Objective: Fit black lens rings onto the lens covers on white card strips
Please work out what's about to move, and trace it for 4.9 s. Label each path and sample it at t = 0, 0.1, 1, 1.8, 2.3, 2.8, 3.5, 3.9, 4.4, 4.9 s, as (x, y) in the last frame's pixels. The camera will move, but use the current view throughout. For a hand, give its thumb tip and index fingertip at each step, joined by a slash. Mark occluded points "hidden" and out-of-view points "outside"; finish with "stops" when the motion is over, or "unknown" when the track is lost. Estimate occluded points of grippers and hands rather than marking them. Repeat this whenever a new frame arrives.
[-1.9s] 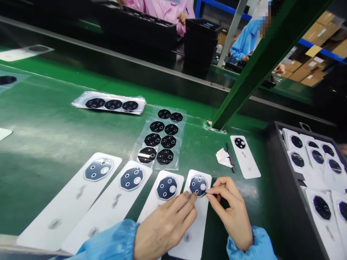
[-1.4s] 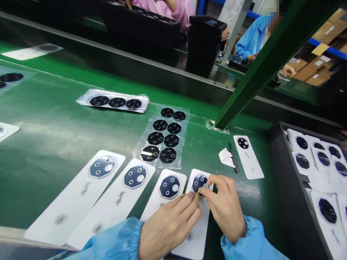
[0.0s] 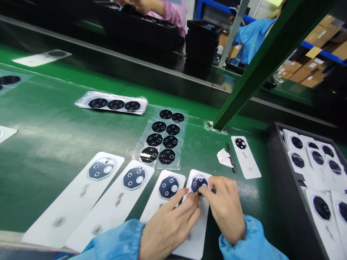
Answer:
small black lens ring piece: (200, 189) (199, 189) (209, 178) (197, 181) (196, 181) (194, 181) (193, 181) (223, 164) (225, 168) (213, 185)
left hand: (194, 211)/(198, 205) (193, 211)/(197, 205) (187, 202)/(192, 197) (188, 205)/(193, 197) (187, 206)/(193, 196) (187, 204)/(194, 197) (186, 205)/(194, 197) (183, 209)/(189, 208) (144, 213)/(154, 218) (147, 211)/(155, 212)
right hand: (210, 188)/(200, 195) (208, 185)/(201, 192) (212, 176)/(208, 180) (204, 178)/(197, 182) (204, 179)/(196, 185) (202, 179)/(196, 187) (201, 178)/(197, 186) (225, 162)/(222, 171) (227, 169)/(232, 166) (215, 185)/(214, 185)

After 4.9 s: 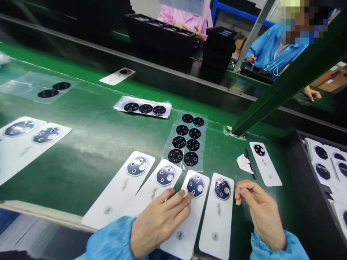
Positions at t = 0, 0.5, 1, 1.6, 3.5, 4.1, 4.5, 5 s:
small black lens ring piece: (238, 188) (228, 189) (198, 188) (194, 189) (196, 187) (214, 171) (210, 173) (192, 182)
left hand: (183, 207)/(186, 209) (182, 211)/(188, 208) (184, 213)/(190, 206) (187, 212)/(190, 207) (189, 198)/(188, 200) (178, 194)/(182, 201) (182, 199)/(184, 199) (182, 200)/(184, 200)
right hand: (241, 189)/(239, 189) (229, 192)/(229, 189) (204, 188)/(200, 191) (202, 187)/(196, 191) (204, 183)/(202, 192) (216, 169)/(219, 169) (211, 172)/(211, 173) (199, 181)/(193, 186)

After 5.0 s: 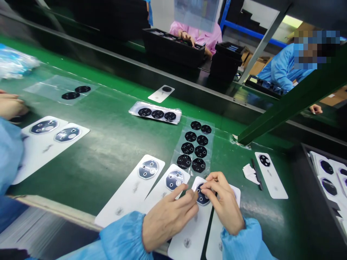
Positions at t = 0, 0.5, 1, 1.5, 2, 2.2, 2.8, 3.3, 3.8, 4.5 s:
small black lens ring piece: (201, 188) (200, 188) (197, 187) (208, 181) (202, 188) (199, 189) (199, 186) (231, 175) (240, 200) hidden
left hand: (192, 206)/(193, 206) (193, 206)/(193, 206) (193, 206)/(193, 206) (193, 206)/(193, 205) (193, 206)/(193, 207) (194, 207)/(195, 205) (194, 206)/(195, 205) (191, 203)/(193, 207) (156, 232)/(165, 221) (158, 242)/(167, 225)
right hand: (208, 188)/(202, 192) (207, 187)/(201, 190) (206, 188)/(199, 192) (213, 183)/(210, 186) (208, 189)/(203, 193) (207, 189)/(199, 194) (207, 187)/(200, 192) (236, 173)/(229, 178) (242, 203)/(245, 193) (213, 200)/(203, 193)

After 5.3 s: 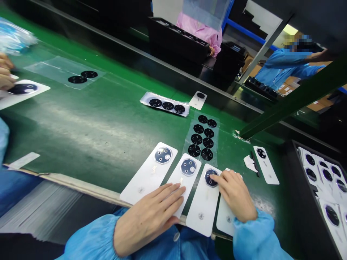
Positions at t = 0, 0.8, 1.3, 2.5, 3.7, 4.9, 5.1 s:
small black lens ring piece: hidden (226, 178) (219, 173) (211, 172) (204, 174) (185, 171) (184, 170)
left hand: (178, 213)/(184, 200) (188, 205)/(191, 194) (205, 199)/(205, 186) (201, 191)/(204, 188) (175, 182)/(179, 185) stops
right hand: (222, 181)/(212, 178) (229, 185)/(226, 181) (222, 175)/(220, 177) (217, 174)/(210, 174) (205, 175)/(203, 177) (193, 171)/(185, 176) (193, 170)/(186, 175)

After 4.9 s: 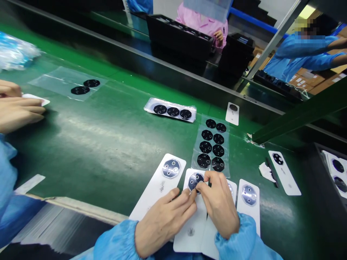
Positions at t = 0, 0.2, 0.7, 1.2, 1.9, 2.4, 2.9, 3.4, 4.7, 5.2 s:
small black lens ring piece: (197, 187) (196, 186) (196, 186) (218, 177) (218, 184) (201, 179) (195, 178) (195, 177) (261, 183) (262, 191)
left hand: (189, 208)/(192, 205) (188, 207)/(191, 205) (188, 209)/(191, 206) (189, 207)/(192, 206) (183, 198)/(186, 199) (183, 199)/(188, 198) (184, 199)/(187, 199) (185, 198)/(187, 199) (189, 196)/(187, 199) (189, 197)/(187, 199)
right hand: (205, 187)/(197, 192) (206, 187)/(198, 192) (205, 186)/(198, 192) (219, 178)/(216, 182) (218, 185)/(219, 184) (203, 181)/(201, 182) (202, 181)/(195, 184) (202, 176)/(196, 179) (265, 186)/(256, 183) (266, 192)/(259, 190)

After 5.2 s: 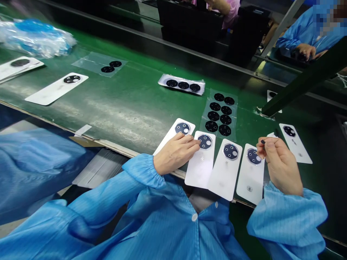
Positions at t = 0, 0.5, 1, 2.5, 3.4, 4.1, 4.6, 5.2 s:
white phone back cover with dark lens plate: (173, 136) (173, 136) (173, 136) (171, 153) stops
small black lens ring piece: (264, 142) (257, 145) (256, 142) (200, 136) (174, 135) (174, 136) (174, 136) (185, 122)
left hand: (196, 148)/(194, 151) (194, 147)/(194, 151) (196, 149)/(194, 152) (163, 146)/(170, 148) (163, 144)/(168, 150) (164, 144)/(169, 150) (165, 143)/(169, 149) (160, 140)/(163, 147)
right hand: (267, 140)/(261, 143) (258, 147)/(268, 145) (258, 146)/(257, 139) (202, 136)/(199, 139) (180, 133)/(174, 138) (179, 133)/(175, 139) (180, 133)/(176, 140) (188, 119)/(186, 128)

